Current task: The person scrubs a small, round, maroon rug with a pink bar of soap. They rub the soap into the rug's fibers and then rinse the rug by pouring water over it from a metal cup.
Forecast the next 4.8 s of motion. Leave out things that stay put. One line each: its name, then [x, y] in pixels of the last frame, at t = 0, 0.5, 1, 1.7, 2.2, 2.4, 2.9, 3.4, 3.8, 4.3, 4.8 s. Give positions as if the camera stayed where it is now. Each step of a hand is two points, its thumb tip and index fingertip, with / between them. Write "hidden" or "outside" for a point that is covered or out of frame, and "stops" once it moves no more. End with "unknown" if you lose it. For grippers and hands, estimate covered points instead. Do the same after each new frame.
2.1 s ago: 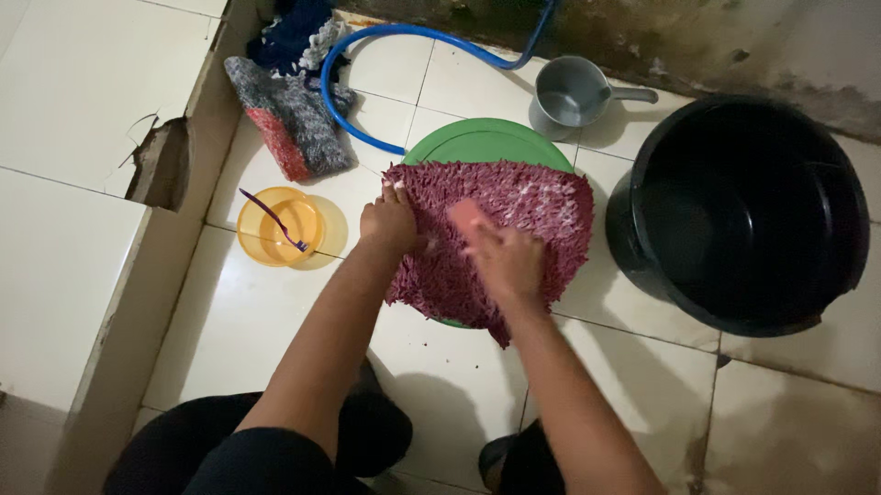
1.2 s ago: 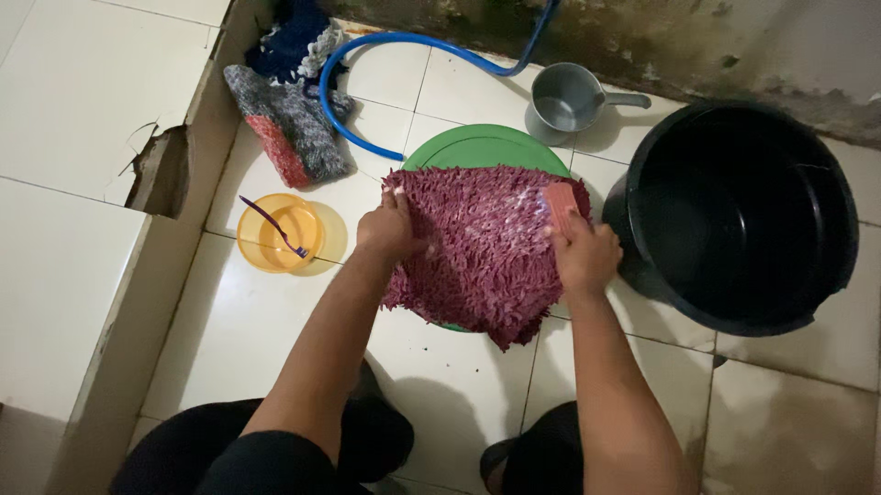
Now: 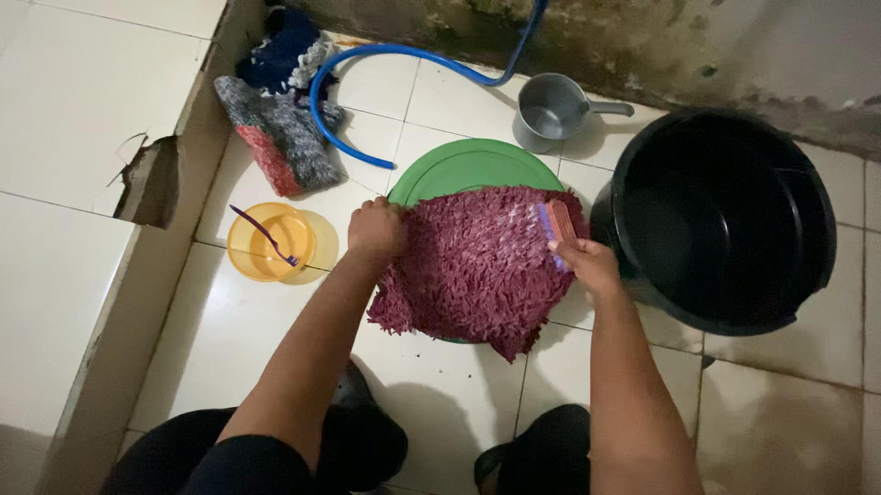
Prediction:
maroon shaggy rug: [478, 265] [462, 261] [469, 250] [469, 248] [471, 250] [464, 254] [464, 254] [467, 249] [462, 249] stops
pink scrub brush with purple bristles: [557, 231] [541, 174] [503, 213] [514, 211] [460, 224] [527, 187] [523, 181] [456, 228] [501, 204] [511, 189] [547, 192]
left hand: [400, 223]/[396, 212] [366, 230]/[352, 234] [390, 237]/[379, 211] [424, 262]/[400, 228] [438, 266]/[415, 213] [442, 272]/[415, 213] [438, 269]/[413, 214] [428, 263]/[401, 212] [426, 265]/[394, 217] stops
right hand: [553, 246]/[559, 252] [527, 197]/[533, 196] [494, 237]/[521, 215] [504, 234]/[533, 206] [466, 241]/[473, 222] [514, 202]/[523, 181] [521, 207]/[526, 180] [469, 256]/[450, 226] [498, 215]/[505, 227] [507, 215]/[515, 189] [540, 206]/[552, 192]

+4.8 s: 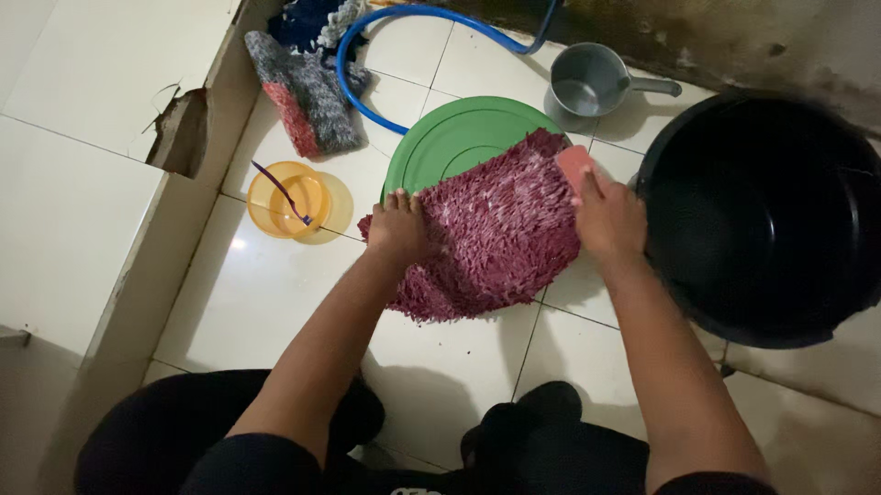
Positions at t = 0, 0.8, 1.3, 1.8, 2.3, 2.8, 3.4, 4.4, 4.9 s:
pink scrub brush with purple bristles: [580, 172] [477, 179] [544, 157] [587, 177] [491, 228] [462, 210] [442, 197] [577, 157] [485, 212]
right hand: [571, 187]/[585, 172] [482, 184]/[488, 210] [540, 178]/[553, 152] [576, 188]/[583, 188] [510, 251]/[501, 231] [475, 203]/[484, 236] [450, 206]/[463, 187] [565, 186]/[580, 155] [498, 239]/[512, 224]

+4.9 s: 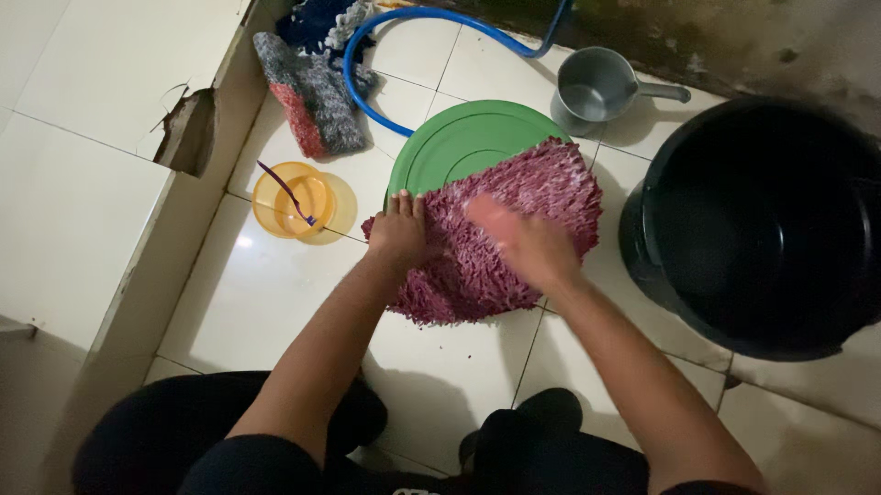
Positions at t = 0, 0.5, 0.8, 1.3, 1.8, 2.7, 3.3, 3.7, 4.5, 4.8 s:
pink scrub brush with purple bristles: [491, 217] [485, 225] [566, 187] [489, 219] [539, 192] [492, 208] [473, 208] [490, 196] [467, 210] [571, 174]
right hand: [505, 244]/[519, 230] [499, 253]/[504, 243] [556, 217]/[583, 186] [486, 247]/[504, 206] [538, 206]/[545, 189] [503, 206]/[504, 226] [490, 202]/[495, 217] [491, 213]/[501, 191] [482, 210]/[489, 212] [563, 199]/[583, 175]

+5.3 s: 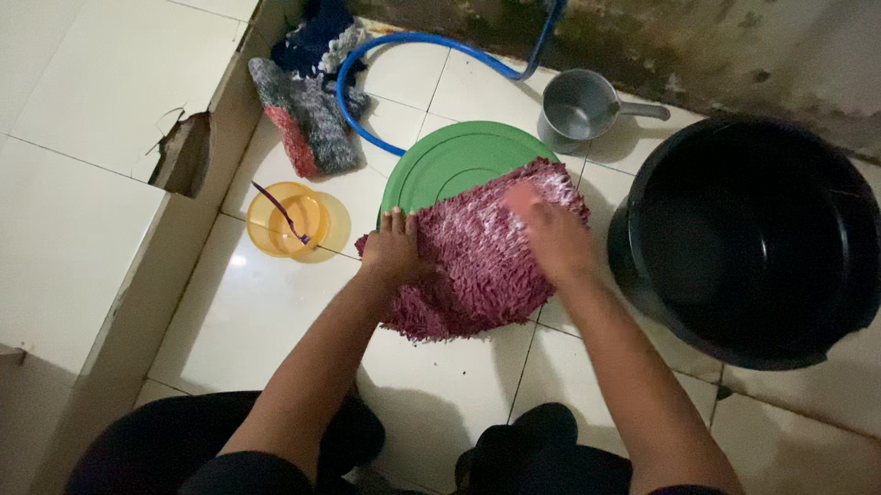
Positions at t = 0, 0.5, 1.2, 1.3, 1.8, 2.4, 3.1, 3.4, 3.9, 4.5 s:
pink scrub brush with purple bristles: [526, 205] [572, 211] [574, 237] [581, 234] [536, 174] [536, 212] [570, 197] [448, 233] [457, 209] [451, 231]
left hand: [438, 272]/[408, 211] [462, 257]/[433, 200] [486, 219]/[480, 211] [482, 214]/[474, 205] [402, 188]/[397, 181] [426, 206]/[392, 161] [453, 274]/[417, 197] stops
right hand: [532, 226]/[539, 209] [567, 234]/[580, 220] [585, 249]/[576, 239] [595, 249]/[588, 235] [540, 196]/[536, 174] [536, 240]/[549, 214] [560, 226]/[583, 203] [461, 255]/[450, 223] [450, 228]/[456, 186] [457, 243]/[472, 219]

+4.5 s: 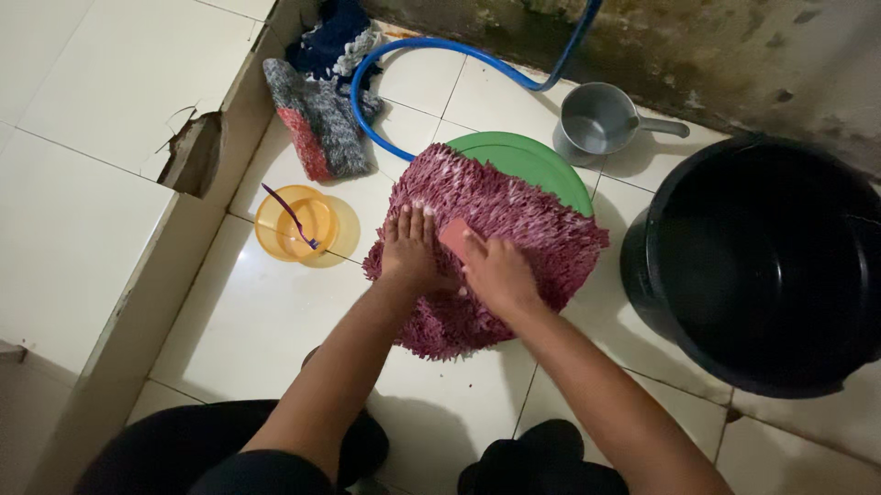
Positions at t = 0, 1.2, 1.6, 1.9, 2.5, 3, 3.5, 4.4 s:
pink scrub brush with purple bristles: [463, 242] [507, 240] [579, 217] [469, 237] [444, 216] [480, 190] [534, 201] [447, 270]
left hand: [463, 292]/[427, 209] [459, 292]/[425, 207] [461, 295]/[426, 209] [463, 295]/[426, 208] [444, 293]/[425, 230] [422, 299]/[425, 234] [424, 280]/[422, 230] [422, 279]/[419, 228]
right hand: [468, 254]/[484, 231] [504, 271]/[514, 246] [561, 238]/[581, 205] [480, 259]/[474, 227] [448, 240]/[439, 202] [481, 221]/[490, 180] [527, 223]/[539, 188] [458, 274]/[464, 273]

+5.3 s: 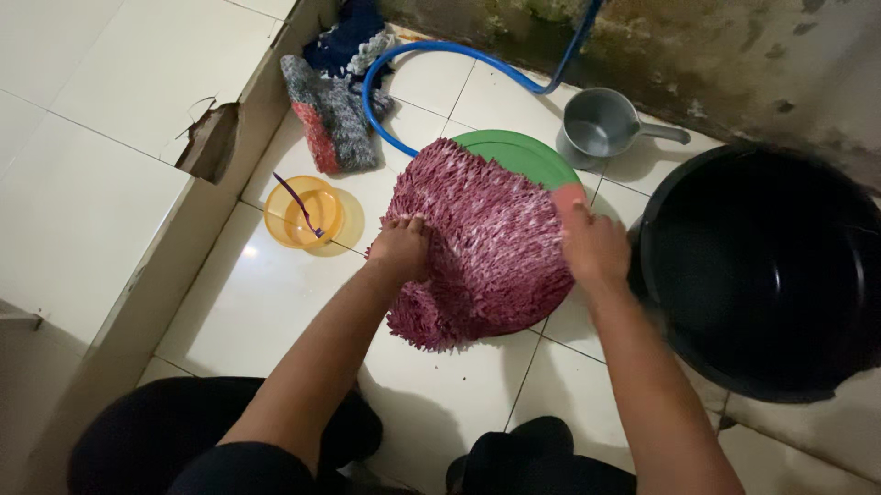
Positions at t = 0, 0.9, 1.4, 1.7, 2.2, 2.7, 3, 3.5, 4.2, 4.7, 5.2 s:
pink scrub brush with purple bristles: [573, 209] [516, 229] [570, 207] [455, 248] [525, 209] [579, 205] [494, 265] [531, 236] [465, 238] [488, 213] [543, 206]
right hand: [556, 219]/[567, 216] [515, 255]/[524, 228] [567, 234]/[578, 201] [461, 269]/[461, 243] [523, 235]/[530, 215] [572, 234]/[584, 207] [514, 290]/[504, 255] [534, 263]/[535, 239] [473, 266]/[468, 229] [491, 240]/[495, 210] [539, 228]/[554, 199]

